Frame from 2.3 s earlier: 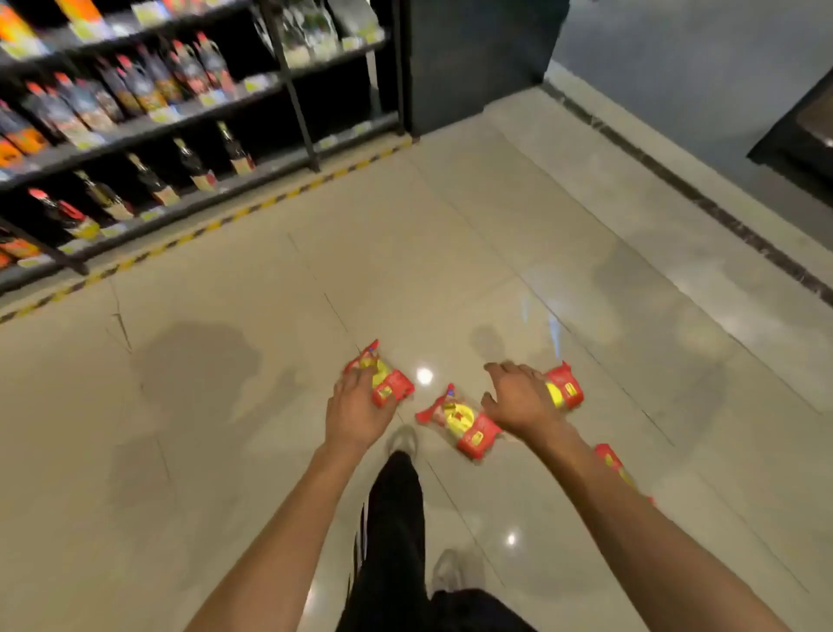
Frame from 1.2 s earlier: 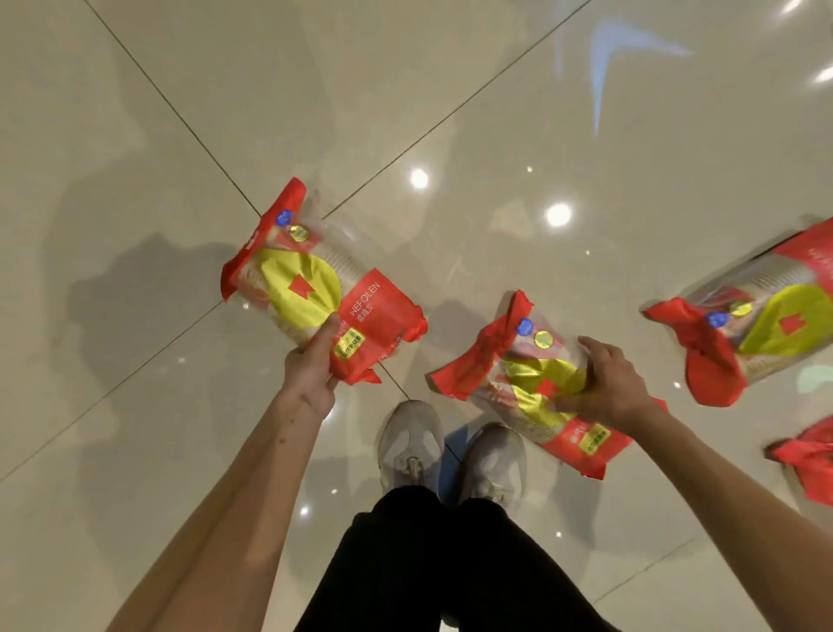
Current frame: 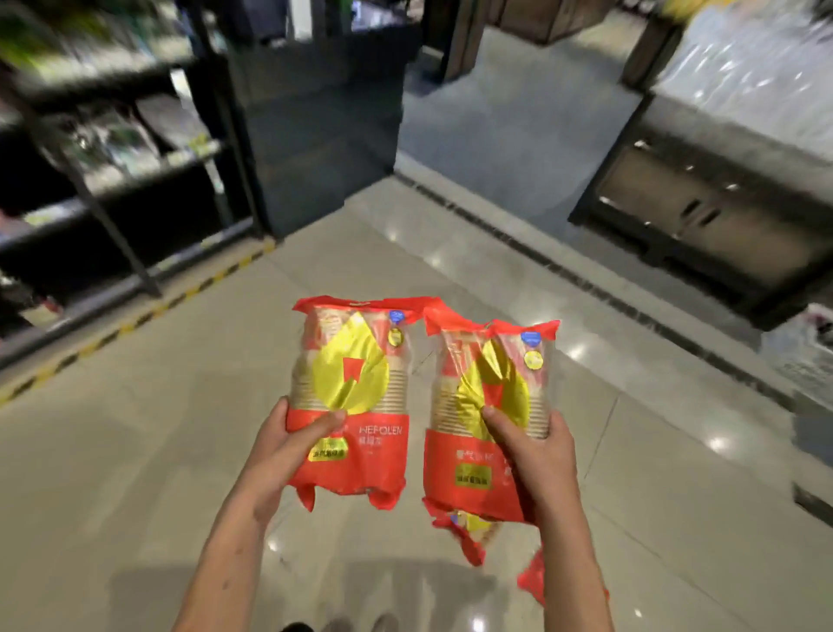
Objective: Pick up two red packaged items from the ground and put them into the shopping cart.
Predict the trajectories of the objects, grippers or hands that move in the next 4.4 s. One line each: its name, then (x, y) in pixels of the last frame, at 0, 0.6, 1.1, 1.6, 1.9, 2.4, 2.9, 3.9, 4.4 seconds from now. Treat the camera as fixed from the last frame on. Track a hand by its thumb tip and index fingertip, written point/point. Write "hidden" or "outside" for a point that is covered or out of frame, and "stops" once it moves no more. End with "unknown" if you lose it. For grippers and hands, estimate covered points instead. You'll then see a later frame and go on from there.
red and gold pack of paper cups: (351, 397) (609, 475) hidden hidden hidden hidden hidden hidden hidden
red and gold pack of paper cups: (488, 417) outside hidden hidden hidden hidden hidden hidden hidden
left hand: (349, 420)/(327, 412) (582, 547)/(546, 426) unknown
right hand: (484, 413)/(511, 413) outside unknown

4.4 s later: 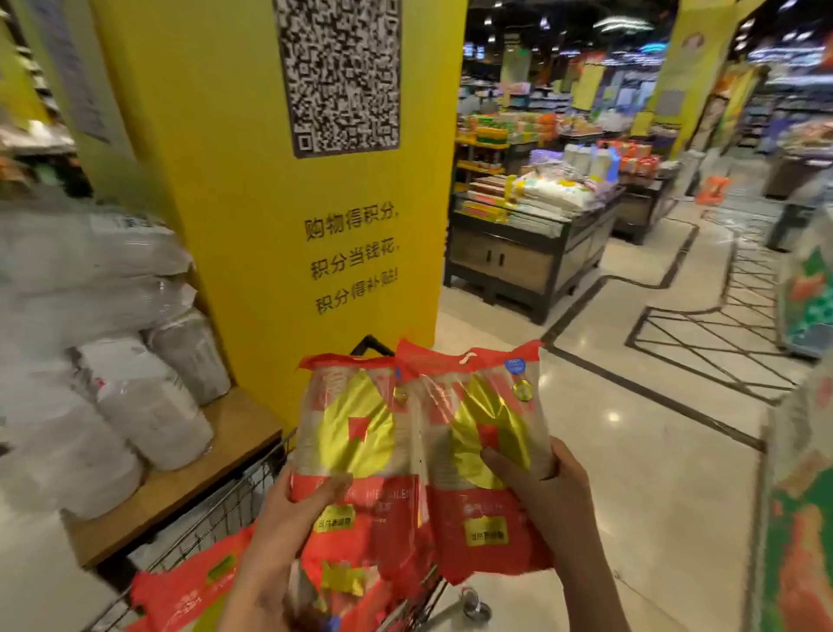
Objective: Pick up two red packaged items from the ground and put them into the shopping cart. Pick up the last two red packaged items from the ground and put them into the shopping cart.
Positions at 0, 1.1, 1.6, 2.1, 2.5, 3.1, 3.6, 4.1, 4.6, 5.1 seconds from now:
red and gold pack of paper cups: (358, 463) (343, 503) (335, 523) (344, 502) (367, 492) hidden hidden hidden hidden hidden
red and gold pack of paper cups: (479, 459) (399, 452) (392, 456) (396, 452) (407, 431) hidden hidden hidden hidden hidden
left hand: (345, 473)/(318, 442) (348, 499)/(321, 523) (334, 523)/(303, 555) (336, 492)/(282, 509) (298, 504)/(257, 503) unknown
right hand: (484, 458)/(514, 447) (391, 441)/(408, 444) (385, 448)/(397, 451) (389, 441)/(397, 427) (302, 451)/(283, 434) unknown

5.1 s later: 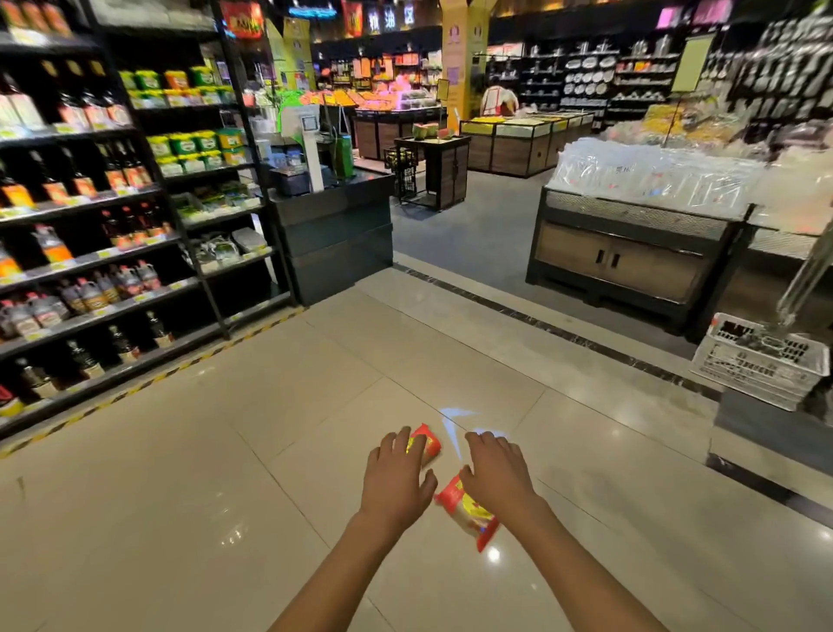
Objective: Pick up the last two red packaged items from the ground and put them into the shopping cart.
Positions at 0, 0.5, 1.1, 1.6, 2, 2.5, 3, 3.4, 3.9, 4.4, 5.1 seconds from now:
red and gold pack of paper cups: (422, 446) (422, 446) (422, 446) (422, 446) (413, 451) (416, 454) (459, 349) (494, 251) (510, 227) (537, 281) (585, 581)
red and gold pack of paper cups: (469, 511) (469, 511) (469, 511) (469, 511) (468, 508) (465, 493) (505, 377) (550, 271) (552, 248) (552, 341) outside
left hand: (430, 495)/(421, 463) (442, 346)/(437, 332) (434, 363)/(430, 363) (428, 446)/(431, 436) (415, 449)/(407, 433) (420, 452)/(415, 450) (461, 343)/(457, 342) (493, 238)/(490, 239) (505, 216)/(509, 213) (524, 260)/(546, 268) (549, 540)/(624, 561)
right hand: (466, 468)/(468, 442) (457, 352)/(460, 343) (467, 359)/(473, 360) (465, 463)/(473, 461) (463, 492)/(473, 492) (462, 478)/(470, 476) (506, 364)/(514, 369) (550, 259)/(562, 263) (550, 226)/(573, 240) (542, 297)/(563, 323) outside

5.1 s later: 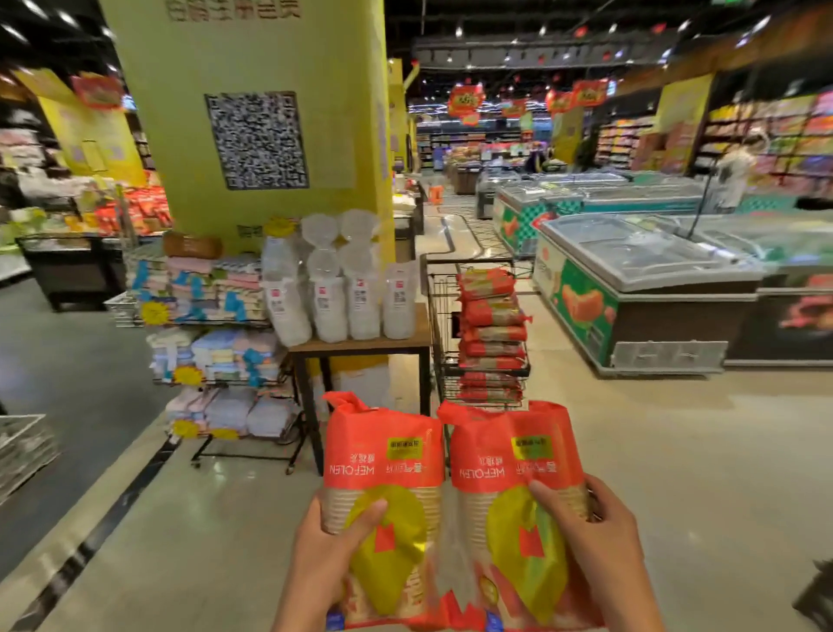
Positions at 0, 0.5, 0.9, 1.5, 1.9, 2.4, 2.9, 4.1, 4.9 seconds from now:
red and gold pack of paper cups: (383, 515) (521, 383) (572, 323) (589, 281) (561, 268) (531, 257) (517, 267) (500, 280) (502, 286)
red and gold pack of paper cups: (521, 515) (598, 410) (636, 344) (628, 291) (591, 273) (547, 259) (519, 248) (486, 261) (487, 264)
left hand: (393, 516)/(362, 491) (522, 392)/(488, 390) (569, 331)/(543, 329) (581, 287)/(558, 290) (554, 274)/(534, 278) (520, 259)/(510, 272) (506, 272)/(502, 275) (494, 284)/(493, 290) (494, 285)/(494, 302)
right hand: (530, 493)/(550, 481) (605, 394)/(619, 399) (642, 331)/(653, 339) (631, 283)/(635, 284) (592, 267)/(593, 270) (544, 254)/(544, 258) (513, 245)/(512, 252) (476, 257)/(476, 264) (477, 258)/(477, 268)

